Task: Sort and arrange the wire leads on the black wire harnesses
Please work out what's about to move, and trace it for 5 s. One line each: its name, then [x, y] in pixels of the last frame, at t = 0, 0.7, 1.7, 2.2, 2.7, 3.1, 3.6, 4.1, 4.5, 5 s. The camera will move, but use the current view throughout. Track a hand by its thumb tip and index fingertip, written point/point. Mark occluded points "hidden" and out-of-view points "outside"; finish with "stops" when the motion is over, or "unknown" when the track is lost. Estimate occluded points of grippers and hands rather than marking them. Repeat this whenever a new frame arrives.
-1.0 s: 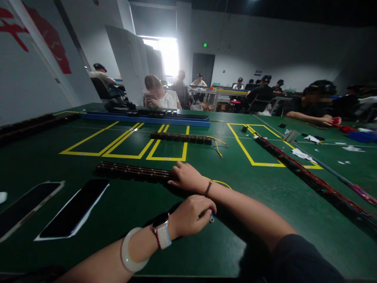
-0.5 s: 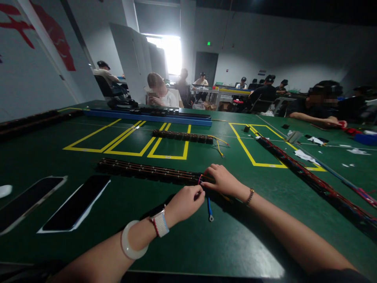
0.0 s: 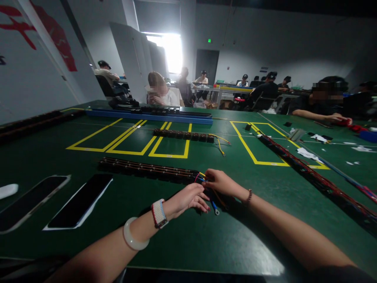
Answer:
black wire harness with colored leads: [158, 171] [146, 171] stops
left hand: [206, 187]/[206, 190] [198, 179]/[202, 182] [197, 179]/[201, 185] [197, 178]/[200, 188] [197, 181]/[204, 186] [198, 179]/[201, 184] [196, 182]/[201, 186] [199, 187]/[201, 187] [198, 182]/[200, 186] [196, 183]/[189, 192]
right hand: [204, 184]/[206, 182] [195, 180]/[191, 180] [196, 189]/[198, 188] [200, 189]/[210, 196] [203, 171]/[211, 174] [202, 188]/[199, 186] [191, 172]/[188, 170] [171, 171]/[171, 168] [198, 170]/[198, 168] [201, 172]/[202, 174]

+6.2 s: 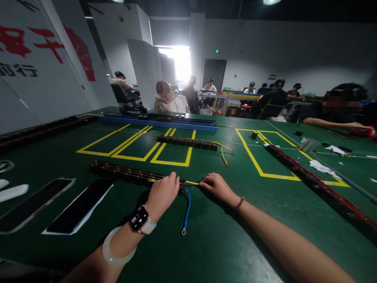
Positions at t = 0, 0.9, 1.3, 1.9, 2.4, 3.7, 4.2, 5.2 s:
left hand: [181, 181]/[177, 186] [196, 202]/[196, 201] [193, 193]/[189, 203] [197, 188]/[197, 194] [197, 188]/[196, 196] [194, 187]/[196, 195] [196, 190]/[204, 197] [194, 194]/[198, 200]
right hand: [200, 184]/[201, 186] [197, 186]/[199, 189] [197, 192]/[199, 193] [196, 199]/[195, 195] [193, 211]/[189, 204] [211, 184]/[209, 180] [209, 175]/[213, 177] [201, 197]/[195, 198]

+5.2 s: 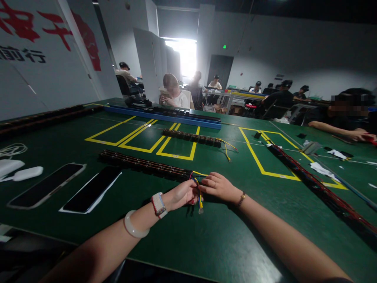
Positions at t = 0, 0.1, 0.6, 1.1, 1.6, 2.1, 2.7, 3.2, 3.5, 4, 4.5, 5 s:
left hand: [198, 186]/[202, 190] [199, 186]/[202, 191] [200, 190]/[202, 191] [201, 188]/[202, 189] [200, 186]/[195, 194] [198, 191]/[191, 195] [187, 172]/[179, 180] [201, 189]/[194, 197] [200, 186]/[196, 191] [201, 186]/[200, 192] [204, 180]/[202, 191] [200, 182]/[201, 192]
right hand: [205, 189]/[199, 189] [204, 187]/[198, 185] [181, 169]/[181, 168] [190, 168]/[189, 165] [207, 176]/[210, 178] [208, 175]/[210, 176] [208, 176]/[209, 177] [208, 176]/[208, 176] [201, 187]/[206, 180] [199, 187]/[202, 187] [201, 190]/[201, 189] [201, 189]/[207, 191]

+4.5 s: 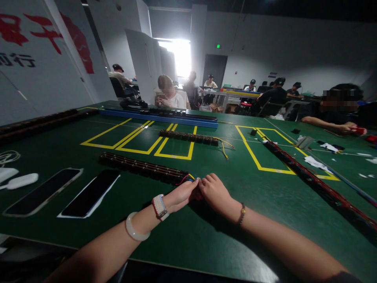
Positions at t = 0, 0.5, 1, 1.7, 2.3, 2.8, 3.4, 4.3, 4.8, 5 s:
left hand: [202, 179]/[201, 189] [199, 181]/[200, 190] [200, 180]/[198, 189] [202, 181]/[202, 194] [200, 183]/[202, 188] [200, 187]/[204, 192] [198, 191]/[203, 197] [200, 184]/[196, 194] [195, 191]/[189, 195] [196, 191]/[188, 195]
right hand: [200, 189]/[200, 187] [200, 187]/[206, 189] [203, 196]/[211, 202] [209, 172]/[215, 174] [207, 197]/[201, 196] [202, 178]/[197, 176] [177, 173]/[177, 173] [206, 176]/[209, 177] stops

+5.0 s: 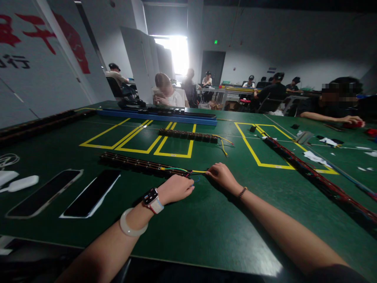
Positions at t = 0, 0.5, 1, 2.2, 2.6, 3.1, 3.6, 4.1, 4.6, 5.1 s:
left hand: [196, 188]/[189, 193] [185, 167]/[181, 170] [198, 183]/[207, 171] [200, 184]/[200, 186] [202, 181]/[204, 185] [202, 181]/[202, 186] [203, 180]/[202, 189] [202, 182]/[201, 186] [200, 182]/[203, 181] [199, 182]/[206, 178]
right hand: [206, 173]/[209, 174] [206, 174]/[209, 175] [205, 174]/[208, 175] [201, 181]/[203, 183] [200, 185]/[201, 187] [194, 198]/[197, 185] [200, 190]/[209, 194] [209, 170]/[215, 175] [207, 171]/[210, 169] [205, 190]/[198, 191]

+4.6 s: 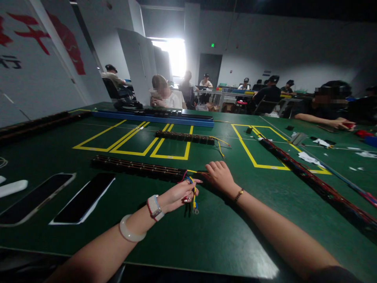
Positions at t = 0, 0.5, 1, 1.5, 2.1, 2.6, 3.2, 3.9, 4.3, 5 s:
left hand: [196, 184]/[200, 184] [195, 184]/[203, 180] [197, 187]/[199, 188] [196, 188]/[199, 187] [196, 185]/[198, 188] [196, 181]/[193, 192] [189, 189]/[185, 194] [181, 171]/[179, 172] [195, 186]/[204, 177] [193, 185]/[192, 189]
right hand: [204, 173]/[206, 171] [201, 193]/[195, 194] [189, 174]/[186, 172] [173, 170]/[175, 172] [201, 171]/[202, 169] [203, 174]/[206, 176] [204, 173]/[207, 175] [204, 174]/[207, 175] [204, 174]/[207, 175] [196, 187]/[203, 184]

